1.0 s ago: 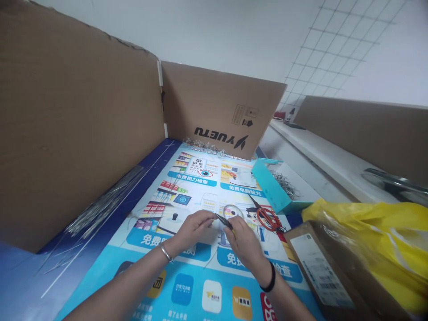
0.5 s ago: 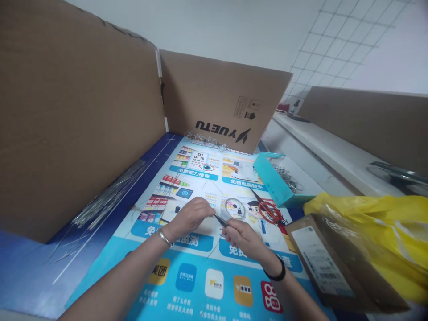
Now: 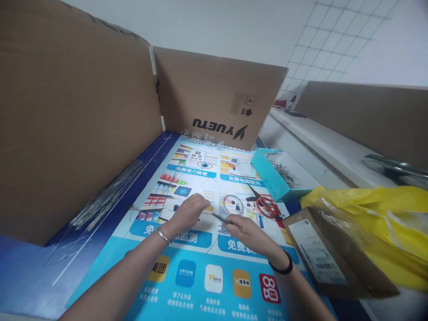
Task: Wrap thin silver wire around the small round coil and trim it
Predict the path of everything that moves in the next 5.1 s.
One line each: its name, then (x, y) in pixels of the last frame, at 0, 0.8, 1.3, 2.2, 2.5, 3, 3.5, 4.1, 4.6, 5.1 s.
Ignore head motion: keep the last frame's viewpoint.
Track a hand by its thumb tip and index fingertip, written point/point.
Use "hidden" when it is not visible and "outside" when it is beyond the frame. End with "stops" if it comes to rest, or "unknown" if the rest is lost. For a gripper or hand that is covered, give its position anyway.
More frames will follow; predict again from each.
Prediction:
small round silver coil: (233, 205) (233, 205) (233, 205) (233, 205) (234, 204) (233, 203) (229, 204) (229, 202) (231, 198) (231, 196)
thin silver wire: (209, 211) (219, 209) (218, 206) (236, 203) (218, 181) (221, 185) (221, 187) (222, 189) (218, 188) (230, 201)
yellow-handled pliers: (224, 219) (278, 231) stops
left hand: (203, 207)/(211, 207) (210, 205)/(214, 210) (208, 201)/(209, 201) (236, 204)/(230, 204) (216, 185)/(213, 185) (217, 188)/(214, 188) (218, 189)/(215, 189) (219, 190)/(215, 190) (218, 195)/(217, 195) (219, 202)/(223, 206)
right hand: (228, 224)/(226, 230) (230, 219)/(228, 209) (231, 207)/(229, 216) (241, 202)/(237, 205) (232, 216)/(236, 192) (231, 214)/(233, 195) (228, 217)/(229, 197) (229, 218)/(229, 197) (233, 209)/(234, 195) (240, 203)/(234, 202)

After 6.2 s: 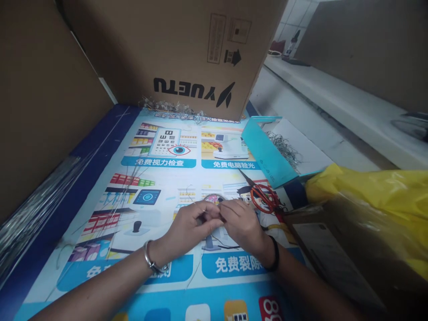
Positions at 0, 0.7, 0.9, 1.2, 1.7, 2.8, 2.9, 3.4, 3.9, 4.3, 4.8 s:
thin silver wire: (219, 210) (214, 202) (214, 203) (215, 203) (216, 203) (215, 203) (215, 203) (219, 206) stops
left hand: (219, 220)/(218, 216) (205, 203)/(208, 204) (204, 203)/(208, 205) (204, 205)/(210, 205) (205, 207)/(212, 207) (206, 207)/(212, 207) (206, 207)/(212, 207) (210, 208)/(217, 208) (213, 205)/(218, 209) (217, 206)/(220, 211) (209, 201)/(213, 202)
right hand: (222, 212)/(216, 213) (222, 205)/(222, 208) (223, 205)/(223, 208) (223, 205)/(223, 208) (223, 205)/(222, 208) (222, 205)/(222, 208) (222, 205)/(222, 209) (226, 206)/(225, 212) (224, 205)/(225, 211) stops

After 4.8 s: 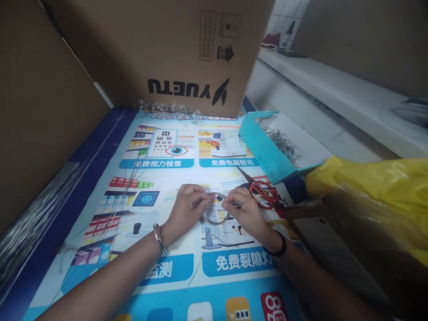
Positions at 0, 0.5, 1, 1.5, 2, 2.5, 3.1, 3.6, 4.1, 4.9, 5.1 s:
left hand: (208, 200)/(211, 201) (211, 205)/(217, 205) (210, 205)/(217, 205) (211, 205)/(217, 205) (210, 205)/(217, 205) (210, 205)/(217, 205) (211, 206)/(219, 206) (215, 206)/(220, 206) (216, 206)/(221, 206) (213, 207)/(211, 206) (210, 202)/(208, 204)

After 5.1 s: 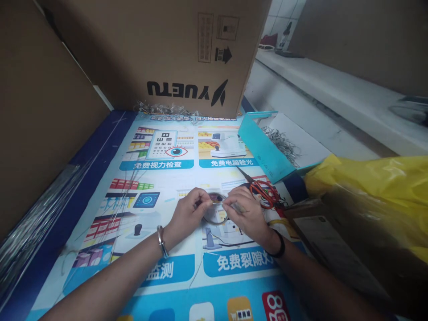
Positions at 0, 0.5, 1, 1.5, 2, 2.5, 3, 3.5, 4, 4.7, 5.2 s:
thin silver wire: (219, 203) (225, 196) (226, 197) (224, 204) stops
left hand: (210, 202)/(208, 204) (214, 207)/(217, 207) (213, 203)/(215, 208) (206, 195)/(205, 203) (208, 199)/(210, 207) (209, 198)/(211, 207) (208, 198)/(209, 206) stops
right hand: (225, 204)/(224, 208) (232, 196)/(231, 201) (232, 196)/(232, 200) (233, 207)/(231, 210) (232, 208)/(229, 212) (230, 208)/(229, 212) (229, 208)/(228, 211) (229, 208)/(228, 211) (229, 207)/(229, 211) (229, 208)/(228, 214) (229, 208)/(228, 215)

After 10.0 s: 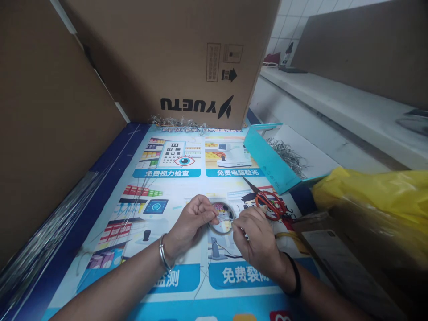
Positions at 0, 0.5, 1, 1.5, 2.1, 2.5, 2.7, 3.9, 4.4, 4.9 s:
thin silver wire: (229, 219) (227, 219) (226, 216) (227, 212) (232, 211) stops
left hand: (217, 213)/(209, 209) (216, 212)/(208, 208) (217, 215)/(213, 213) (217, 215)/(217, 211) (217, 211)/(216, 216) (217, 207)/(216, 212) (214, 197)/(211, 203) (220, 204)/(220, 211) stops
right hand: (237, 225)/(233, 230) (236, 224)/(234, 234) (234, 221)/(233, 228) (236, 214)/(237, 219) (239, 211)/(238, 216) (239, 210)/(239, 215) (238, 211)/(238, 215) (236, 214)/(236, 219) stops

